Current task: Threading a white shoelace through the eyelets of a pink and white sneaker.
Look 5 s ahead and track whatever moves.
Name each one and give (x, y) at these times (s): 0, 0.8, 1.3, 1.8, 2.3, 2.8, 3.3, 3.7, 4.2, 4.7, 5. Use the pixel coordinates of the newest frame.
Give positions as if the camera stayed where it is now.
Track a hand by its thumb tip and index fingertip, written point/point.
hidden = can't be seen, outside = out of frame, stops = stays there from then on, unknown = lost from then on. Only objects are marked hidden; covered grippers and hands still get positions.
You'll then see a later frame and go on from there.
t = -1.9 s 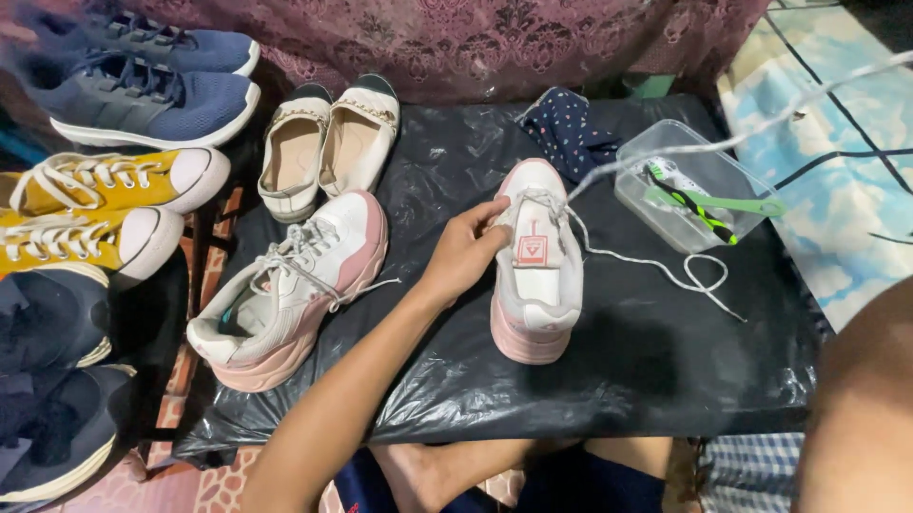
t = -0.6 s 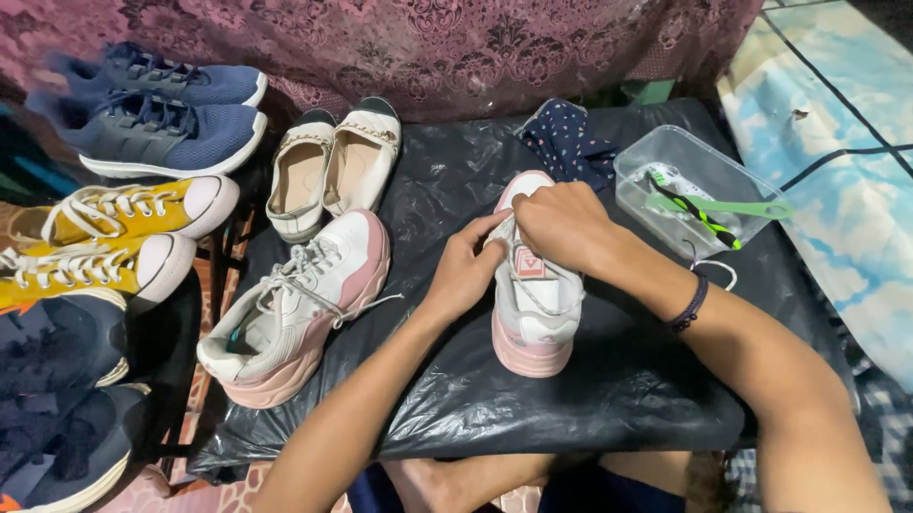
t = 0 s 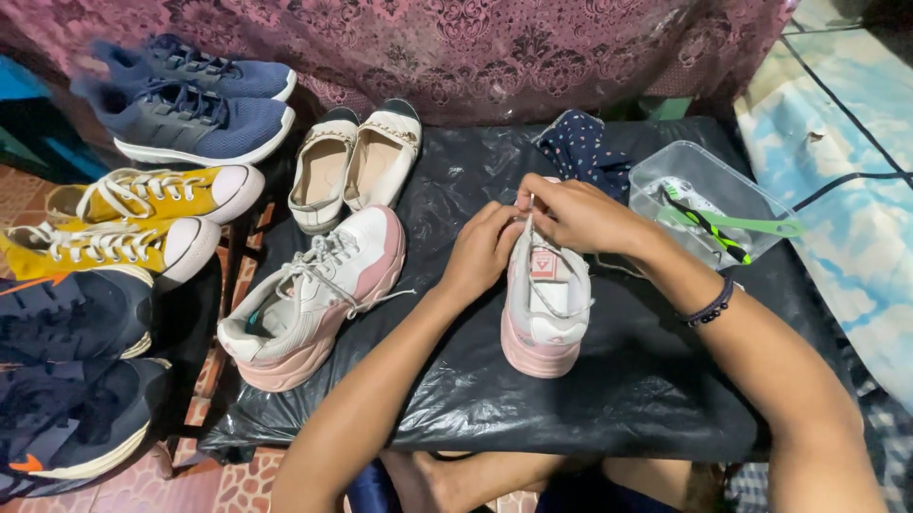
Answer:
white shoelace: (548, 247) (547, 217) (542, 225) (548, 223) (547, 217) stops
left hand: (522, 222)/(526, 214) (458, 207)/(461, 216) (365, 164)/(375, 162) (509, 236)/(511, 217) (384, 151)/(373, 197) (160, 183)/(133, 183) (525, 229)/(523, 228) (475, 192)/(468, 221) (474, 199)/(463, 227) (526, 225)/(516, 221) (516, 221)/(502, 226)
right hand: (535, 221)/(526, 207) (590, 165)/(593, 144) (590, 192)/(554, 179) (577, 238)/(562, 208) (590, 229)/(579, 218) (592, 227)/(580, 233) (591, 214)/(599, 238) (605, 216)/(616, 238) (613, 240)/(639, 255) (580, 225)/(587, 234) (580, 228)/(597, 251)

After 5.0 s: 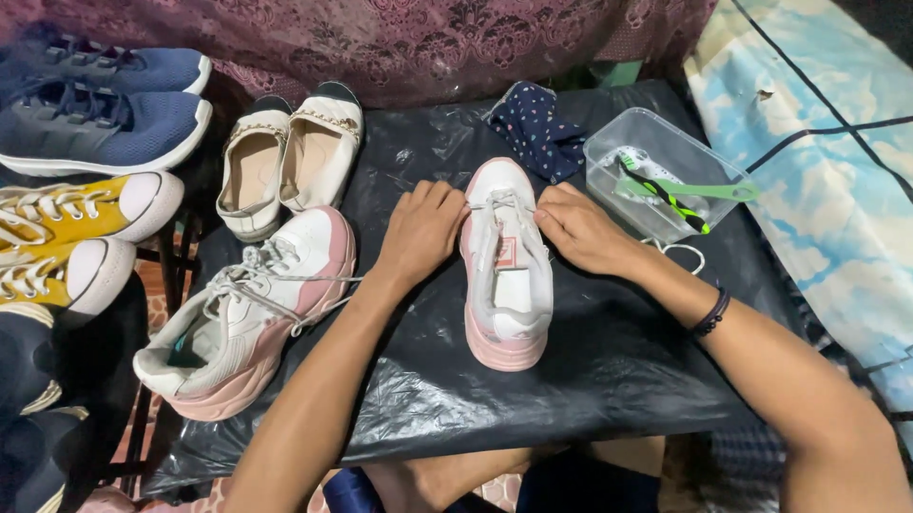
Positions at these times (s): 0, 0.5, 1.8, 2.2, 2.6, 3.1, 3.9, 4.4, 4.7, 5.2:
white shoelace: (502, 201) (499, 204) (506, 202) (506, 204) (503, 200) (481, 211) (485, 208) (491, 213) (490, 216) (489, 206)
left hand: (468, 210)/(455, 216) (459, 209)/(446, 222) (429, 210)/(407, 206) (498, 258)/(472, 224) (460, 240)/(465, 213) (465, 246)/(471, 212) (483, 247)/(471, 212) (476, 216)/(486, 199) (482, 212)/(481, 213) (140, 157)/(156, 164)
right hand: (537, 212)/(556, 234) (538, 209)/(552, 232) (723, 313)/(756, 247) (707, 330)/(718, 332) (580, 230)/(568, 221) (497, 206)/(495, 205) (493, 210)/(491, 215) (499, 210)/(489, 212) (497, 214)/(493, 218) (532, 201)/(517, 155)

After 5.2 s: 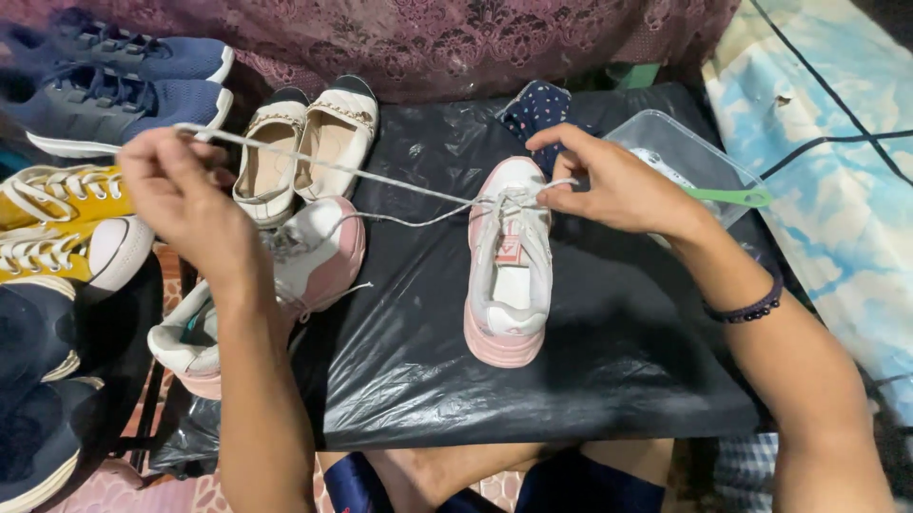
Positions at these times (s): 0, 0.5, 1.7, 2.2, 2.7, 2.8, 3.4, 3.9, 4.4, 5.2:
left hand: (165, 138)/(180, 145) outside (449, 234)/(463, 259) (482, 210)/(478, 213) (466, 208)/(468, 208) (471, 214)/(472, 202) (475, 231)/(468, 236) (477, 234)/(466, 244) (487, 232)/(480, 228) (479, 228)/(472, 234)
right hand: (542, 198)/(528, 151) (517, 268)/(539, 226) (538, 224)/(575, 239) (541, 228)/(574, 243) (549, 237)/(575, 243) (548, 236)/(572, 243) (548, 239)/(573, 245) (530, 221)/(549, 205) (534, 202)/(525, 199) (529, 199)/(536, 196)

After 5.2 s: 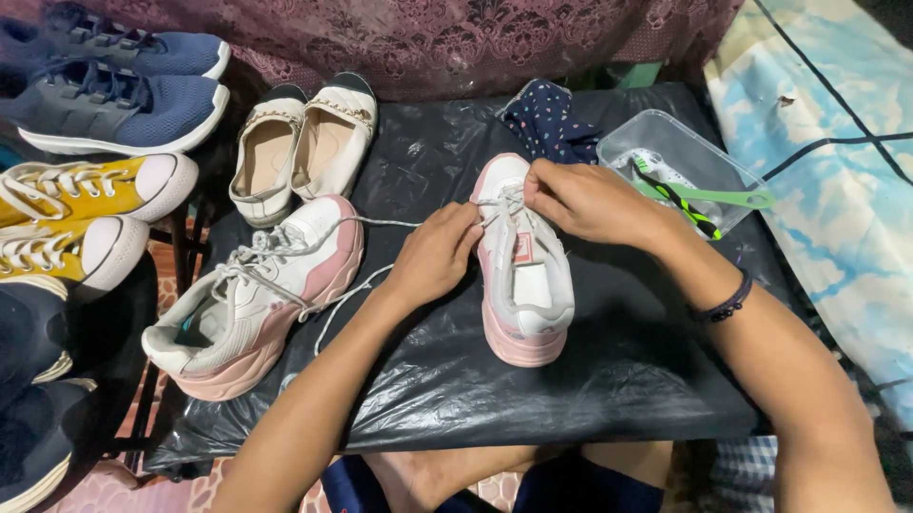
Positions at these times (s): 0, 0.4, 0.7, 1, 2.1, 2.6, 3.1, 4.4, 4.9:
white shoelace: (505, 204) (505, 204) (507, 205) (505, 206) (490, 217) (500, 209) (489, 231) (515, 206) (534, 181)
left hand: (481, 228)/(474, 234) (457, 225)/(455, 246) (455, 210)/(453, 243) (449, 228)/(444, 188) (144, 76)/(184, 155) (408, 148)/(431, 153) (433, 208)/(444, 200) (548, 243)/(563, 232) (528, 162)/(523, 187)
right hand: (531, 198)/(539, 196) (540, 235)/(575, 245) (539, 240)/(573, 248) (539, 247)/(573, 251) (553, 238)/(583, 241) (566, 239)/(569, 254) (511, 286)/(507, 246) (559, 238)/(570, 214) (566, 216)/(551, 185)

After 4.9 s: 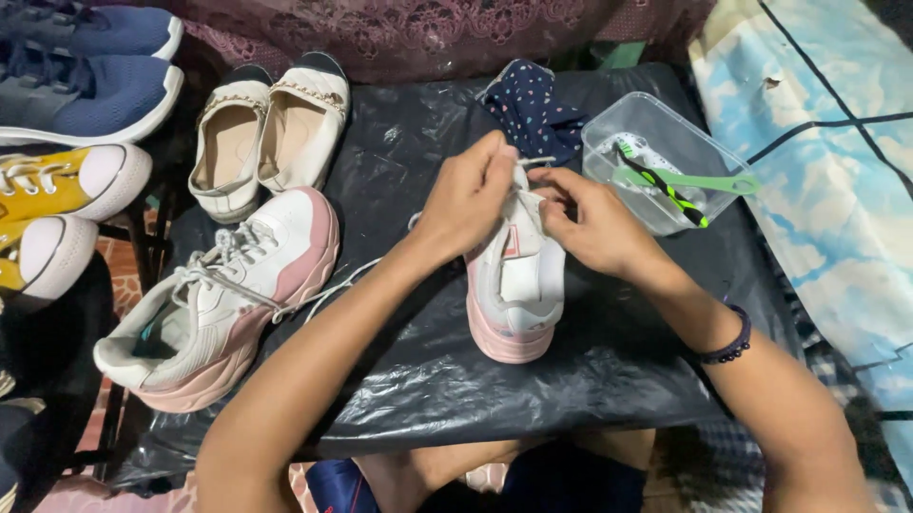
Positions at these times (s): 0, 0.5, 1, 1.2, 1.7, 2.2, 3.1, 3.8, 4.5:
pink and white sneaker: (515, 262) (517, 257) (512, 257) (512, 258) (512, 258) (511, 259) (498, 258) stops
white shoelace: (514, 174) (512, 177) (509, 196) (512, 195) (516, 200) (520, 199) (504, 198) (495, 204) (503, 199)
left hand: (507, 153)/(503, 180) (521, 174)/(520, 178) (506, 203)/(501, 215) (506, 205)/(496, 217) (516, 207)/(509, 217) (521, 208)/(505, 196) (467, 227)/(446, 169) (485, 239)/(463, 195) (464, 234)/(463, 207)
right hand: (547, 208)/(531, 175) (563, 207)/(548, 167) (548, 211)/(537, 174) (550, 208)/(535, 173) (547, 208)/(535, 174) (550, 201)/(558, 209) (786, 342)/(796, 374) (551, 244)/(550, 194) (617, 254)/(621, 262)

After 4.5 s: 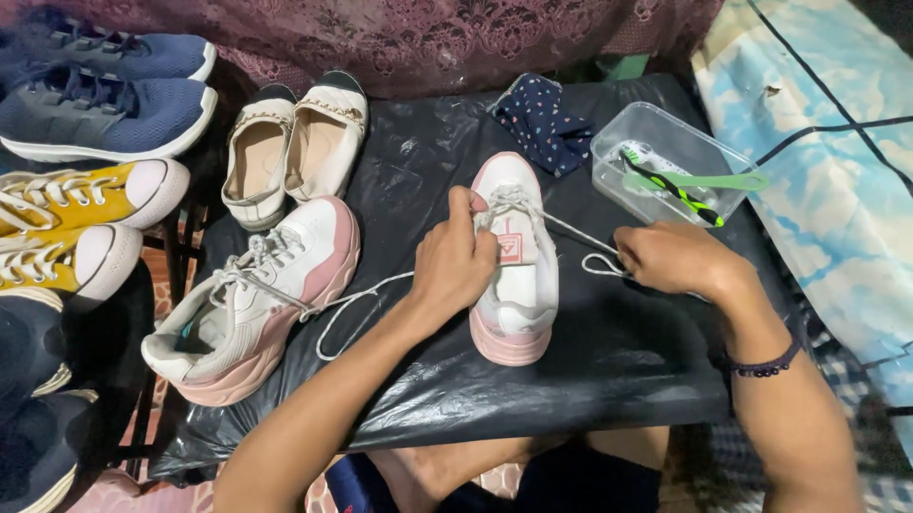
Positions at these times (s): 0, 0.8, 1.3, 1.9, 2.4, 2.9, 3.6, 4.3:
left hand: (480, 238)/(479, 213) (488, 238)/(487, 213) (491, 238)/(490, 213) (488, 237)/(487, 211) (483, 236)/(484, 215) (490, 221)/(468, 238) (444, 176)/(414, 179) (473, 235)/(456, 232)
right hand: (627, 257)/(630, 265) (566, 209)/(557, 205) (554, 206)/(540, 209) (564, 196)/(557, 225) (563, 225)/(560, 246) (589, 244)/(568, 248) (657, 238)/(665, 211) (741, 281)/(762, 291)

